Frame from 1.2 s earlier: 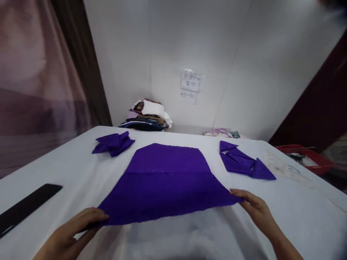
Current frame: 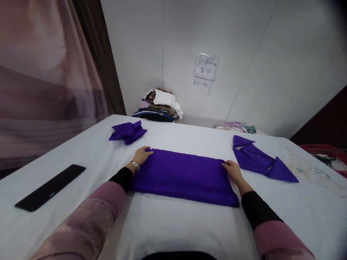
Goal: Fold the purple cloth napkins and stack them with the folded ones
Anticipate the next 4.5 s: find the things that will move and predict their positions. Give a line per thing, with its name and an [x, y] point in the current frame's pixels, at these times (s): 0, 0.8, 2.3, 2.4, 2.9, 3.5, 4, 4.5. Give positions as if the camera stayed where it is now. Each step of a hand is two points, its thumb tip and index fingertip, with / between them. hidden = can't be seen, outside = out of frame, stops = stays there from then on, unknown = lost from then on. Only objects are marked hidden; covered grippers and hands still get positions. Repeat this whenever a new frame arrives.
left hand: [152, 152]/[151, 149] [150, 149]/[149, 145] [180, 194]/[181, 180] [176, 194]/[176, 178] [141, 178]/[138, 167] [171, 159]/[166, 151] [153, 148]/[147, 143] unknown
right hand: [222, 163]/[223, 166] [223, 162]/[223, 162] [171, 210]/[174, 185] [172, 211]/[175, 186] [221, 207]/[221, 188] [201, 165]/[204, 157] [212, 163]/[216, 157] [204, 163]/[209, 155]

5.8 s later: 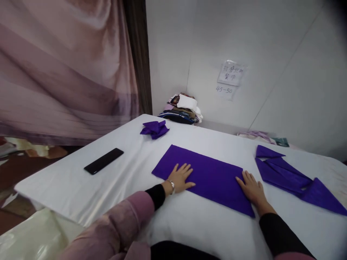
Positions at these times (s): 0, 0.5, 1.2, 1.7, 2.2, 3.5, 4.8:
left hand: [195, 185]/[194, 170] [173, 170]/[171, 160] [158, 168]/[161, 164] [183, 159]/[185, 154] [176, 151]/[174, 145] [175, 179]/[174, 166] [190, 158]/[187, 150]
right hand: [240, 181]/[240, 173] [217, 171]/[223, 164] [235, 193]/[238, 183] [201, 168]/[205, 159] [230, 168]/[235, 164] [216, 198]/[219, 183] [229, 170]/[235, 164]

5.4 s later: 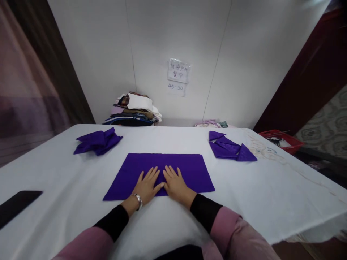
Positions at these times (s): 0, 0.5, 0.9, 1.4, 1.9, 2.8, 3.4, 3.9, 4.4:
purple cloth napkin: [163, 172] [163, 172] [166, 175] [158, 180] [162, 177] [166, 174] stops
right hand: [165, 182]/[166, 169] [215, 189]/[214, 177] [213, 189]/[204, 185] [225, 151]/[222, 146] [188, 156]/[186, 150] [183, 160]/[186, 152] [177, 164]/[178, 156] [192, 166]/[195, 157] [216, 174]/[217, 166]

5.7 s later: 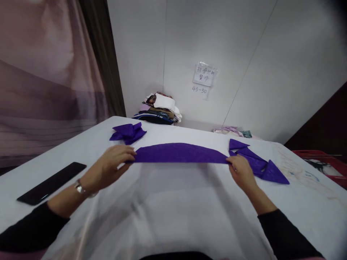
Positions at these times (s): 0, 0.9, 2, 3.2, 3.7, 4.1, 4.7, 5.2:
purple cloth napkin: [180, 153] [188, 172] [195, 175] stops
left hand: [131, 162]/[134, 161] [183, 163]/[190, 164] [185, 200]/[190, 195] [184, 198]/[185, 200] [191, 189]/[193, 186] [189, 167]/[183, 158] [189, 166]/[184, 158] [196, 184]/[194, 176]
right hand: [229, 164]/[223, 161] [196, 160]/[183, 161] [217, 183]/[215, 176] [213, 170]/[210, 164] [204, 182]/[201, 172] [194, 185]/[194, 172] [208, 203]/[207, 184] [227, 188]/[226, 191]

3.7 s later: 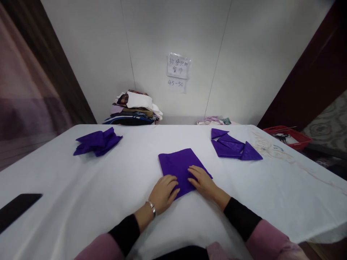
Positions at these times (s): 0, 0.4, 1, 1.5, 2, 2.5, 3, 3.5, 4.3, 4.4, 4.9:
left hand: [178, 189]/[180, 184] [174, 166]/[168, 158] [175, 165]/[169, 157] [182, 183]/[180, 174] [179, 194]/[182, 193] [177, 196]/[178, 199] [176, 191]/[175, 196] [171, 165]/[167, 157] [178, 177]/[174, 165] stops
right hand: [190, 178]/[187, 169] [181, 183]/[180, 170] [196, 198]/[194, 179] [213, 178]/[213, 181] [211, 173]/[211, 174] [211, 176]/[211, 175] [188, 193]/[186, 177] [188, 192]/[186, 176] [190, 197]/[188, 180] [190, 198]/[189, 180] [184, 182]/[183, 169]

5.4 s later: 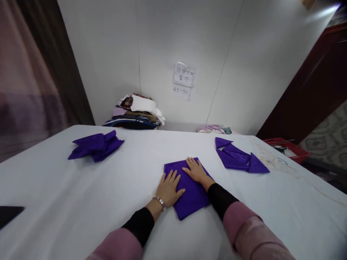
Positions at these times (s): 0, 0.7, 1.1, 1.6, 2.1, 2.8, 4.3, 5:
purple cloth napkin: [189, 186] [189, 186] [189, 186] [189, 186] [189, 186] [191, 184] [159, 195] [160, 193]
left hand: [184, 189]/[181, 175] [179, 177]/[172, 166] [178, 176]/[172, 165] [178, 176]/[171, 165] [178, 176]/[172, 165] [175, 166]/[172, 162] [129, 209]/[129, 194] [150, 212]/[147, 194]

